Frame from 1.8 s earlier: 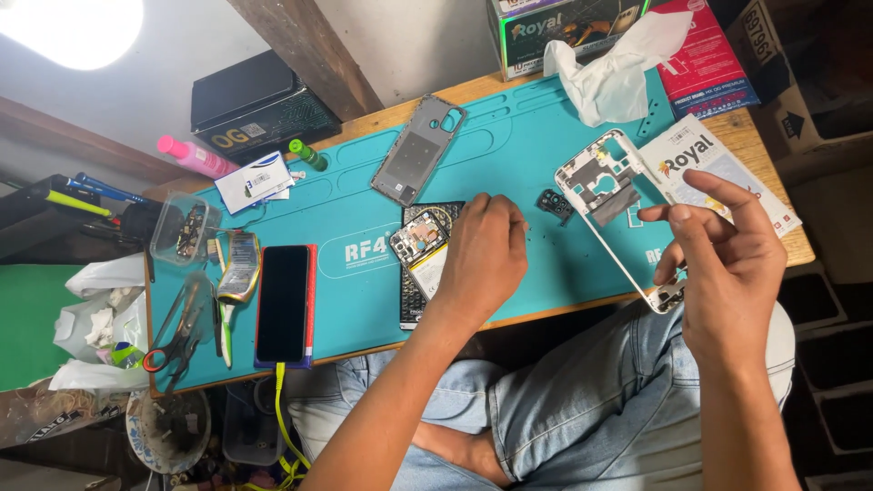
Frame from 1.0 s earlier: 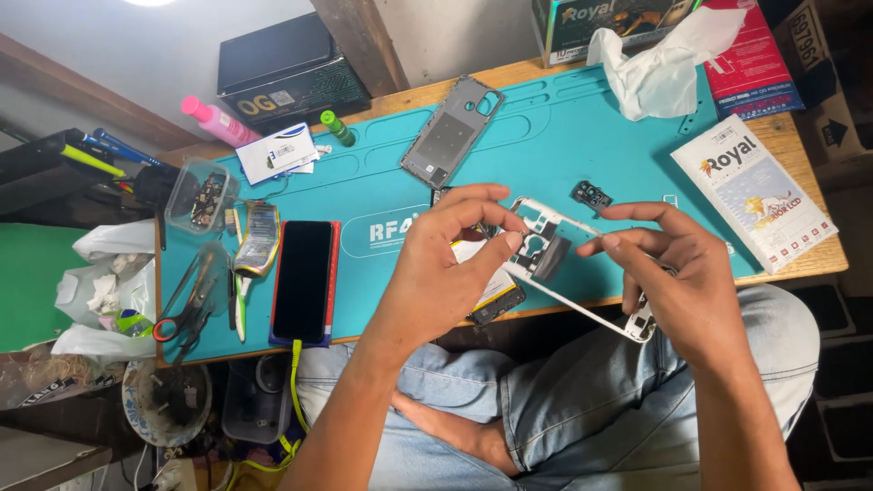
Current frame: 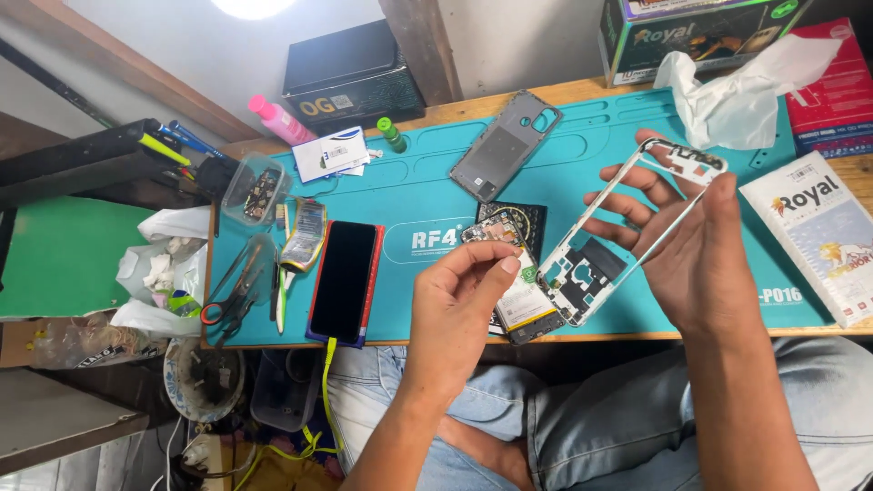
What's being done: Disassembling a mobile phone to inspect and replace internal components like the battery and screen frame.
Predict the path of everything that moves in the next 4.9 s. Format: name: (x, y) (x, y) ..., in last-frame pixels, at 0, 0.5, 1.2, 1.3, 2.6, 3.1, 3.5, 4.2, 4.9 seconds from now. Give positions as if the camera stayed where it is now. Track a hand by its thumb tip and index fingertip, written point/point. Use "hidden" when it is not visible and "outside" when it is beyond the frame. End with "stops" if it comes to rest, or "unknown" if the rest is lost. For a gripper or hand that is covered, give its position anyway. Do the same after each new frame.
white phone midframe: (630, 232) (603, 247) (597, 260) (598, 261) (586, 268) (584, 269) (582, 274) (599, 224) (502, 268)
left hand: (512, 269)/(517, 256) (526, 272)/(529, 251) (535, 276)/(542, 262) (536, 276)/(543, 266) (533, 291)/(534, 269) (530, 286)/(537, 266) (530, 292)/(535, 274) (474, 274)/(526, 269) (518, 319)/(529, 268)
right hand: (737, 178)/(645, 135) (687, 196)/(617, 162) (670, 221)/(602, 169) (669, 220)/(601, 169) (660, 215)/(584, 175) (648, 224)/(579, 178) (629, 253)/(572, 186) (696, 224)/(659, 166) (538, 351)/(557, 297)

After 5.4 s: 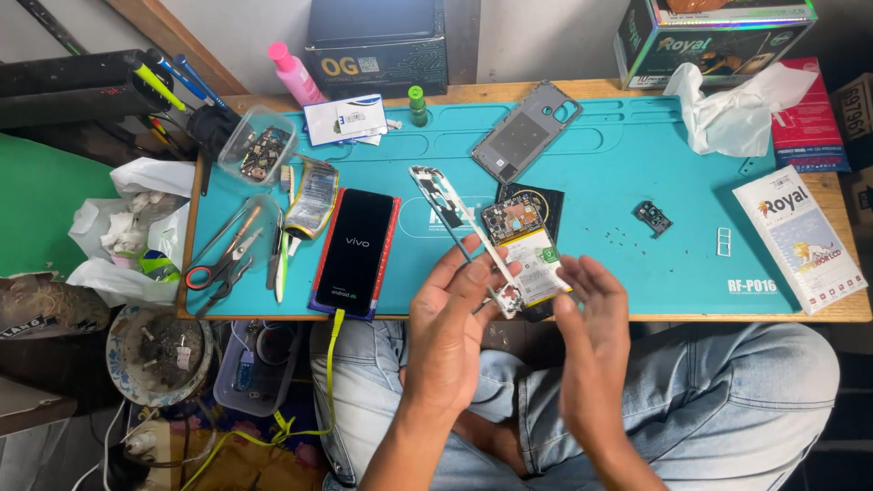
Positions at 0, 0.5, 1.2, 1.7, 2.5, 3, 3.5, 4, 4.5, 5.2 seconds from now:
white phone midframe: (465, 240) (444, 259) (483, 271) (514, 283) (543, 283) (549, 292) (558, 295) (559, 294) (573, 309) (587, 303)
phone body with screen and battery: (527, 256) (525, 248) (560, 272) (556, 293) (565, 289) (561, 293) (558, 297) (557, 296) (570, 312) (585, 305)
left hand: (480, 274)/(481, 239) (449, 291)/(461, 258) (474, 310)/(497, 276) (511, 328)/(516, 286) (555, 336)/(520, 282) (565, 340)/(522, 281) (566, 344)/(525, 280) (565, 346)/(514, 277) (570, 363)/(536, 287) (579, 359)/(531, 279)
right hand: (562, 306)/(581, 262) (512, 276)/(558, 228) (588, 286)/(574, 236) (573, 320)/(577, 260) (588, 301)/(578, 261) (588, 297)/(575, 263) (591, 293)/(583, 252) (585, 296)/(585, 250) (636, 263)/(586, 272) (642, 229)/(622, 264)

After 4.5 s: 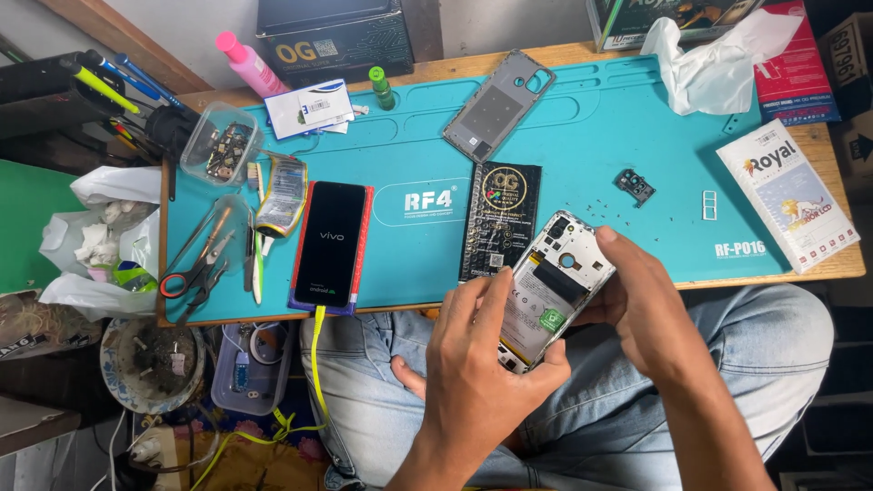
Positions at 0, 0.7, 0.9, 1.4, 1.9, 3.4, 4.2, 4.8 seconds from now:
white phone midframe: (550, 291) (564, 284) (572, 262) (573, 261) (570, 254) (532, 311) (513, 321) (564, 240)
phone body with screen and battery: (547, 293) (561, 286) (570, 264) (570, 263) (567, 257) (533, 315) (515, 325) (564, 245)
left hand: (549, 345)/(510, 271) (556, 343)/(503, 264) (505, 313)/(524, 318) (481, 292)/(518, 298) (530, 327)/(538, 333) (468, 240)/(492, 252) (489, 237)/(502, 250) (524, 290)/(524, 252)
right hand: (612, 238)/(563, 250) (616, 202)/(598, 239) (635, 180)/(621, 229) (633, 174)/(613, 220) (636, 169)/(610, 207) (549, 296)/(524, 282) (557, 297)/(498, 296) (578, 264)/(577, 208)

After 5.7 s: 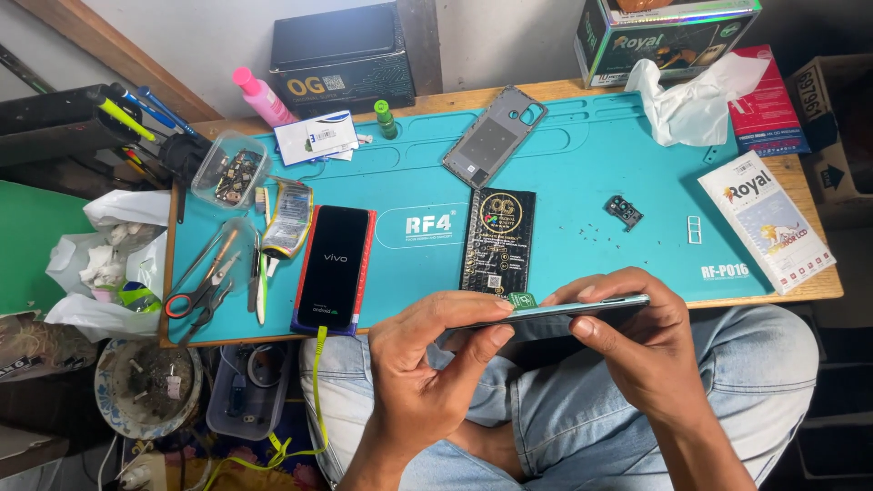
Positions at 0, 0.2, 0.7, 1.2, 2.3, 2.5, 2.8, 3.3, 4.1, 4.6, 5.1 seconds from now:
white phone midframe: (548, 310) (541, 299) (522, 233) (550, 212) (556, 224) (558, 225) (566, 239) (561, 220) (571, 240) stops
phone body with screen and battery: (548, 319) (541, 309) (522, 246) (551, 220) (556, 227) (559, 227) (566, 236) (559, 230) (571, 242) stops
left hand: (505, 335)/(502, 317) (501, 325)/(501, 306) (490, 264)/(492, 235) (527, 248)/(501, 177) (538, 237)/(540, 203) (540, 238)/(542, 205) (567, 251)/(572, 216) (532, 253)/(521, 216) (543, 258)/(546, 243) (509, 262)/(506, 238) (521, 257)/(525, 243)
right hand: (576, 331)/(590, 303) (573, 318)/(586, 293) (540, 261)/(551, 228) (567, 240)/(582, 212) (543, 255)/(545, 226) (542, 258)/(546, 227) (548, 268)/(557, 238) (579, 249)/(608, 211) (560, 273)/(575, 246) (576, 256)/(598, 228) (570, 265)/(592, 238)

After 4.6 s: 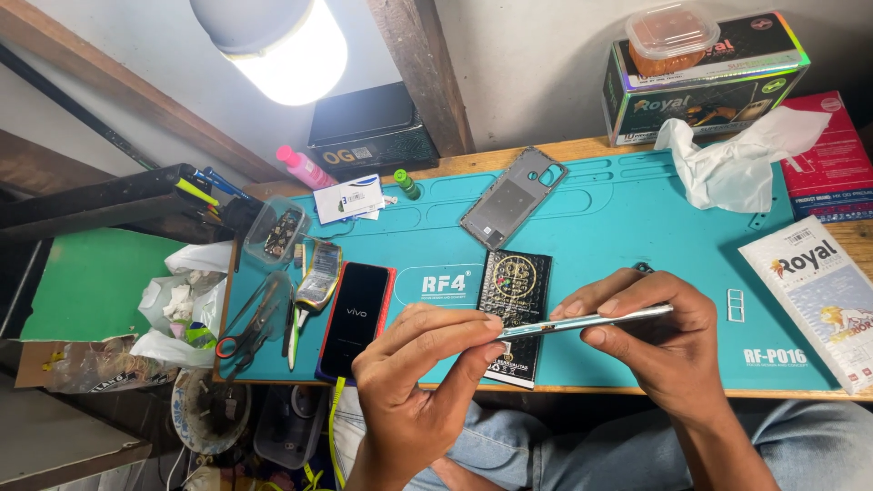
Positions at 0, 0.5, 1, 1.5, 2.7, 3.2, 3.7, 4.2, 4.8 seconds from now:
white phone midframe: (573, 323) (569, 329) (560, 330) (528, 319) (526, 335) (526, 340) hidden hidden (540, 283)
phone body with screen and battery: (573, 326) (569, 330) (560, 331) (528, 324) (532, 334) (532, 336) (569, 267) (556, 278) (538, 283)
left hand: (502, 351)/(496, 332) (513, 350)/(513, 340) (529, 365)/(494, 297) (513, 336)/(522, 308) (507, 333)/(497, 253) (512, 336)/(500, 256) (526, 346)/(528, 332) (528, 348)/(535, 344) (545, 365)/(530, 295)
right hand: (587, 340)/(608, 315) (578, 350)/(599, 327) (589, 347)/(614, 323) (546, 354)/(537, 291) (543, 341)/(522, 266) (537, 344)/(520, 269) (581, 302)/(612, 216) (596, 261)/(525, 256) (521, 340)/(566, 231)

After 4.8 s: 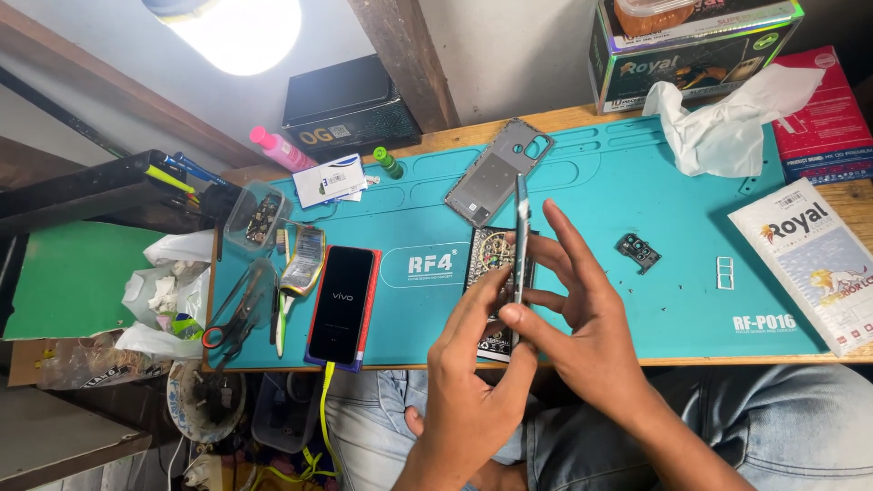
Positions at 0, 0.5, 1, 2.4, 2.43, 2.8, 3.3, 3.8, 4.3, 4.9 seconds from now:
white phone midframe: (521, 259) (498, 271) hidden hidden hidden hidden hidden hidden hidden (543, 265)
phone body with screen and battery: (520, 259) (499, 275) (535, 265) (535, 272) (535, 272) (534, 272) (534, 270) (535, 270) (533, 262) (530, 264)
left hand: (529, 342)/(511, 271) (511, 334)/(521, 295) (511, 321)/(492, 265) (445, 265)/(456, 261) stops
right hand: (505, 318)/(547, 204) (538, 280)/(529, 211) (572, 261)/(520, 247) (578, 234)/(511, 246) (578, 234)/(512, 246) (576, 232)/(514, 247) (573, 240)/(507, 248) (576, 246)/(506, 251) (571, 241)/(500, 244) (549, 279)/(518, 219)

